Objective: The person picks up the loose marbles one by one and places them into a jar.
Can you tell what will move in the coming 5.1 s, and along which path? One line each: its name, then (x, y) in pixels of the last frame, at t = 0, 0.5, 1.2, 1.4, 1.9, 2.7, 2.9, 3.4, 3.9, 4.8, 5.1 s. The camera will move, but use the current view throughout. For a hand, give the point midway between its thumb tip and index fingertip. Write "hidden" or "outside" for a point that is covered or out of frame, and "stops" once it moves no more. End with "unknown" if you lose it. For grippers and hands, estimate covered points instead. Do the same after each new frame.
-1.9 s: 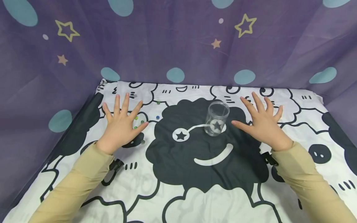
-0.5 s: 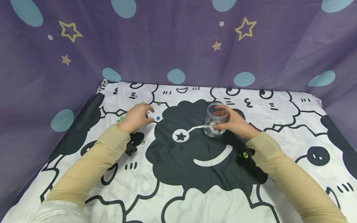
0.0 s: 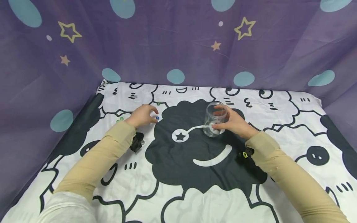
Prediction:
blue glass marble: (158, 118) (158, 118) (158, 118) (158, 117) (157, 118) (158, 112) (161, 112) (170, 111) (182, 109) (205, 105) (212, 106)
left hand: (153, 117) (153, 119) (154, 119) (154, 119) (153, 118) (154, 113) (157, 113) (166, 112) (178, 110) (202, 107) (209, 108)

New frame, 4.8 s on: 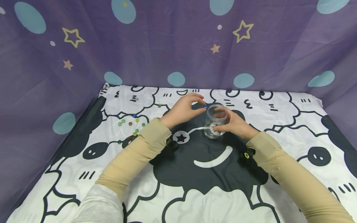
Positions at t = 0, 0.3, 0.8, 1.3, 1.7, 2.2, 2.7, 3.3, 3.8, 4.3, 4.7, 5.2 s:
blue glass marble: (205, 106) (212, 108) (213, 109) hidden hidden hidden hidden hidden hidden hidden hidden hidden
left hand: (202, 108) (208, 109) (210, 112) (210, 112) (206, 112) (201, 114) (190, 116) (173, 117) (165, 115) (161, 111) (158, 108) (156, 107)

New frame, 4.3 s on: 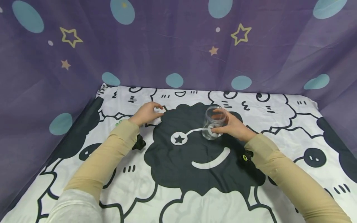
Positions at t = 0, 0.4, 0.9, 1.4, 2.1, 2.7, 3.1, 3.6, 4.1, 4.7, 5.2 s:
left hand: (159, 112) (156, 109) (155, 108) (152, 106) (153, 107) (153, 107) (152, 108) (151, 108) (150, 107) (153, 105) (157, 106)

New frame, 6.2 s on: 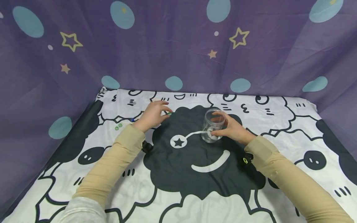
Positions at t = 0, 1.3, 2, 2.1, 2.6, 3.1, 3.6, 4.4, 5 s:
green glass marble: (169, 114) (189, 114) (200, 113) (201, 114) (207, 114) (211, 114) hidden hidden hidden
left hand: (167, 114) (187, 116) (197, 115) (199, 115) (205, 116) (208, 116) (206, 117) (200, 121) (192, 129)

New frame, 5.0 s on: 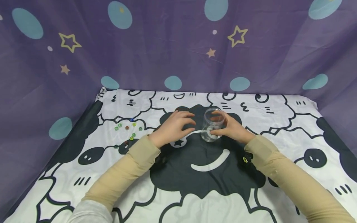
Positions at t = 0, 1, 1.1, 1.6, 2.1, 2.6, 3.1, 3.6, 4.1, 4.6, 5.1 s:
left hand: (191, 128) (180, 138) (179, 139) (171, 139) (155, 134) (142, 138) (138, 145) (137, 147) (136, 149) stops

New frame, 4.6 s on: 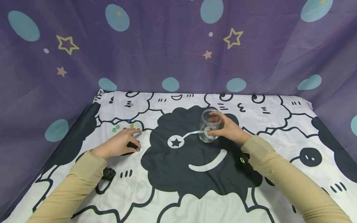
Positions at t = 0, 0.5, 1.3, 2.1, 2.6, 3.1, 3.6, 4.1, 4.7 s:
clear grey glass marble: (138, 149) (138, 150) (139, 149) (140, 146) (143, 144) (151, 139) (157, 134) (165, 129) (176, 123)
left hand: (134, 151) (135, 151) (135, 151) (137, 148) (139, 145) (147, 141) (153, 136) (162, 131) (172, 125)

